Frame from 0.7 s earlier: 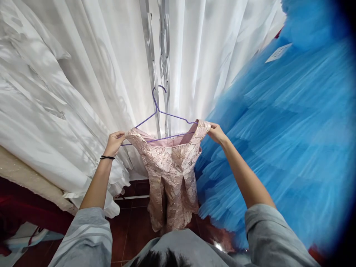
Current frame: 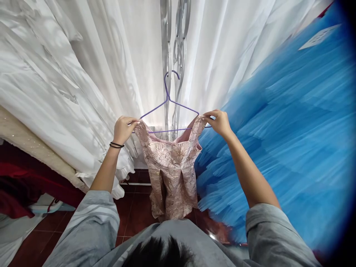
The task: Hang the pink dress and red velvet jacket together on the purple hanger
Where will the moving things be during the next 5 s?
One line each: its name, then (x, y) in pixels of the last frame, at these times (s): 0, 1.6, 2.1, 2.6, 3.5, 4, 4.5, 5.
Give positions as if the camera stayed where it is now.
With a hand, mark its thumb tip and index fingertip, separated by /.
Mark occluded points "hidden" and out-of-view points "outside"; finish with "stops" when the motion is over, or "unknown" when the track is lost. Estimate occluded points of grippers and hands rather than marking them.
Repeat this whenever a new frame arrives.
pink brocade dress: (171, 171) hidden (161, 164) stops
red velvet jacket: hidden hidden hidden (170, 206) (179, 188) (172, 180) (171, 197) (167, 172)

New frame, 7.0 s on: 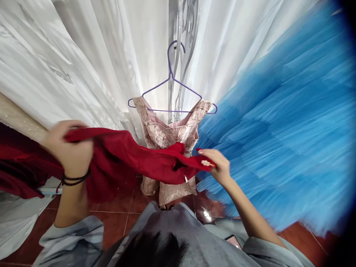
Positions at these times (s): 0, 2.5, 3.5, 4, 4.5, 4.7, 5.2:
red velvet jacket: (136, 162) hidden hidden (196, 149) (181, 123) (175, 113) (177, 115)

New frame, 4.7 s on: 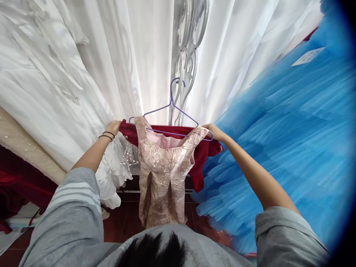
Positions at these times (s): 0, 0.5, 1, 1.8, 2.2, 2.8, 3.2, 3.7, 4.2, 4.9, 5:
red velvet jacket: (175, 133) (177, 136) (178, 135) (172, 127) (168, 141) (176, 147) (173, 143) (166, 146) (174, 151) (174, 144) (174, 144)
right hand: (197, 131)/(203, 131) (196, 134)/(202, 135) (201, 135)/(207, 136) (204, 130)/(202, 123) (184, 147)/(190, 137) (175, 152)/(175, 152) (173, 153)/(178, 149) (191, 154)/(190, 156) (155, 138)/(151, 137) unknown

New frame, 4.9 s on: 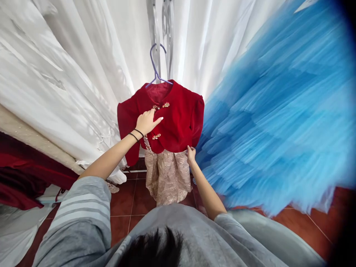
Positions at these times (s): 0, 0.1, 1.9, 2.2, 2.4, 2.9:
red velvet jacket: (164, 120) (164, 120) (163, 109) (162, 111) (165, 118) (164, 122)
left hand: (161, 118)/(156, 114) (162, 116)/(157, 115) (157, 120)/(155, 116) (159, 126)/(157, 122) (154, 116)/(153, 116) (162, 106)/(139, 95)

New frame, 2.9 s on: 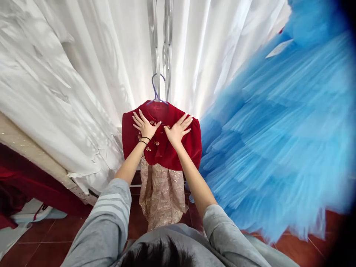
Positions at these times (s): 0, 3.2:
right hand: (167, 123)/(186, 112) (165, 140)/(183, 130)

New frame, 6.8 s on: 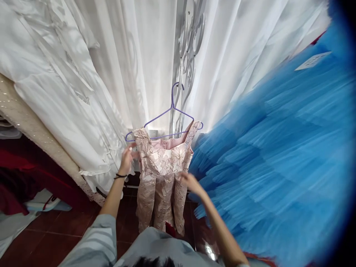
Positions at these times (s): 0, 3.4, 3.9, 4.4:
pink brocade dress: (162, 177) hidden hidden (161, 205)

